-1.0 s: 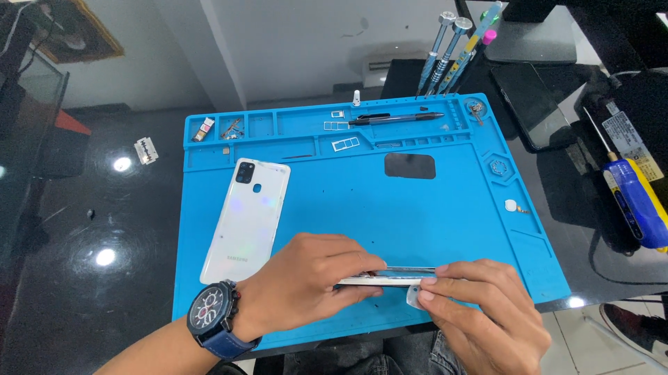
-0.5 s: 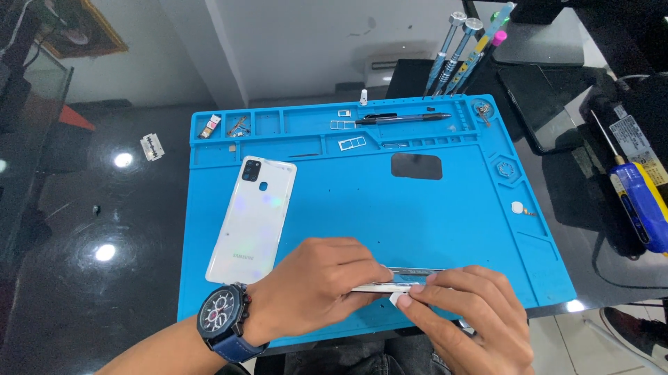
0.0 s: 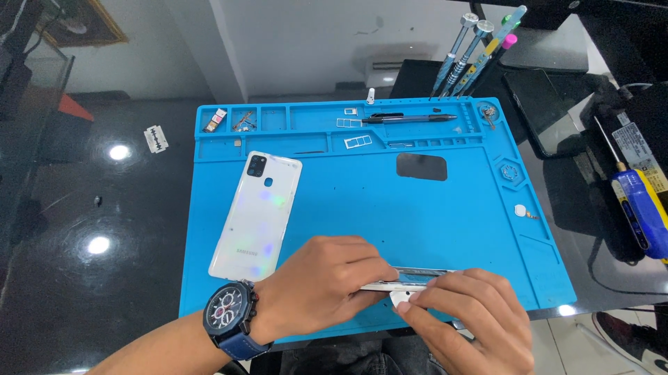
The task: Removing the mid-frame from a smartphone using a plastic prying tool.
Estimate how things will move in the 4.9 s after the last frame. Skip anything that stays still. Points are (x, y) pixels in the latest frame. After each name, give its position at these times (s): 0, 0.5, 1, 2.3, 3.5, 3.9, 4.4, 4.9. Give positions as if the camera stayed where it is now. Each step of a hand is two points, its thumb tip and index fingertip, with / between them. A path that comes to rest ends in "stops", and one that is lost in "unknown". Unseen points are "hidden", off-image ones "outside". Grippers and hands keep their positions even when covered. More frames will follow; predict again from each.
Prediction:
opened smartphone with white mid-frame: (425, 282) (413, 276) (418, 278) (418, 279) (410, 279) (414, 281) (416, 276) (404, 271)
translucent plastic prying pick: (402, 299) (393, 290) (395, 291) (386, 304) (377, 289) (366, 296) (433, 259) (485, 231)
left hand: (387, 297)/(396, 279) (358, 290)/(370, 275) (360, 284)/(346, 287) (368, 292)/(348, 290) (359, 297)/(366, 280) (359, 292)/(359, 286) (363, 284)/(348, 284) (349, 239)/(366, 231)
right hand: (405, 316)/(396, 305) (391, 306)/(380, 294) (390, 297)/(387, 288) (382, 303)/(390, 309) (376, 290)/(383, 286) (363, 306)/(363, 297) (408, 287)/(414, 284) (494, 237)/(509, 209)

